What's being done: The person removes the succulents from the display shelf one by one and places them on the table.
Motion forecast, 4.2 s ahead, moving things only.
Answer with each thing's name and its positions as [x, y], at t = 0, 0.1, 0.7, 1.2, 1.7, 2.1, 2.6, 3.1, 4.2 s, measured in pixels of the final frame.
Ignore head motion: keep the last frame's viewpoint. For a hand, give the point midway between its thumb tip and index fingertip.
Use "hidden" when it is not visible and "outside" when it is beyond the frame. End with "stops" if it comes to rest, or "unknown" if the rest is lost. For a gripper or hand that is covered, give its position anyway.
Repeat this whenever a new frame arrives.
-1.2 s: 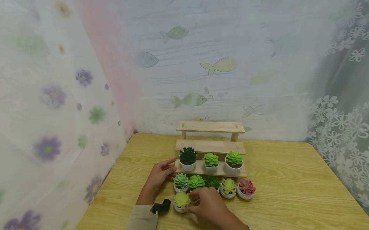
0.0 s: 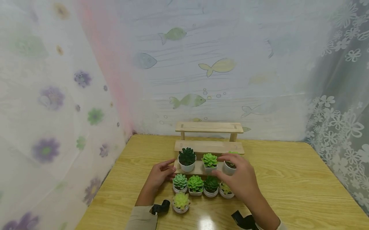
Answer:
right hand: [213, 166] [216, 163] [236, 155] [235, 158] [231, 161] [230, 162] [230, 162] [231, 161] [225, 170]

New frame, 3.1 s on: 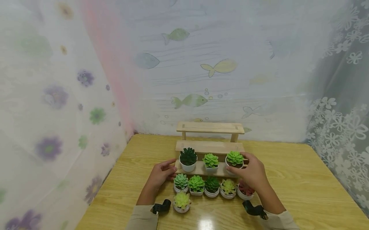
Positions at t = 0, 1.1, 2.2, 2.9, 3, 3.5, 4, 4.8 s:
bright green succulent in round white pot: [235, 162] [229, 169] [215, 187] [208, 196] [207, 197] [203, 202] stops
right hand: [230, 160] [223, 167] [210, 186] [203, 196] [203, 197] [199, 200] stops

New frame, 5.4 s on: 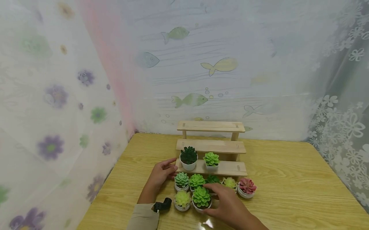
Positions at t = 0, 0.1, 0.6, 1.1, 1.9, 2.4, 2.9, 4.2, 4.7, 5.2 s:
bright green succulent in square white pot: [212, 161] [212, 161] [212, 161] [212, 161] [212, 161] [211, 161] [211, 161] [211, 163] [214, 167] [217, 172]
right hand: [200, 198] [200, 197] [204, 193] [208, 181] [209, 164] [209, 162] [207, 159] [207, 161] [209, 165] [212, 169]

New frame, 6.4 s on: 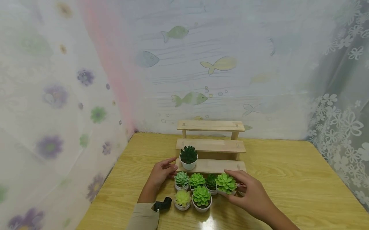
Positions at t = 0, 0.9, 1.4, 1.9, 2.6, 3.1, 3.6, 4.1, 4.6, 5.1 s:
bright green succulent in square white pot: [225, 185] [223, 201] stops
right hand: [223, 183] [222, 198] [222, 202] [223, 202] [222, 201] [223, 201] [227, 200] [228, 186] [215, 172] [203, 162]

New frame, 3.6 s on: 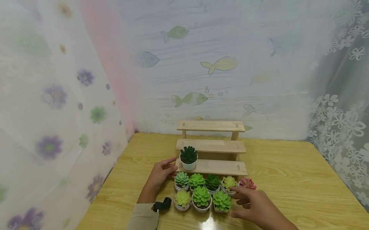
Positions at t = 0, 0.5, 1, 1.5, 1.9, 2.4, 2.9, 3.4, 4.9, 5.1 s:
dark green succulent in large round white pot: [189, 158] [189, 158] [189, 158] [189, 158] [189, 158] [189, 158] [189, 157] [191, 158] [204, 159] [211, 162]
right hand: [227, 201] [228, 186] [215, 172] [203, 162] [196, 158] [191, 158] [188, 159] [190, 159] [203, 158] [209, 160]

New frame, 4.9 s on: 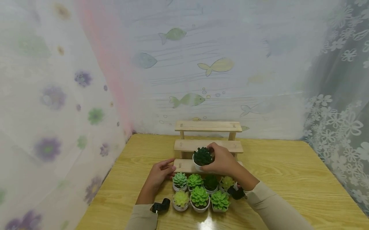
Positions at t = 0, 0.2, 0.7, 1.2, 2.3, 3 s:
dark green succulent in large round white pot: [202, 159] [210, 162] [229, 167] [242, 178] [244, 200] [242, 201]
right hand: [201, 158] [207, 160] [226, 166] [237, 177] [241, 201] [239, 200]

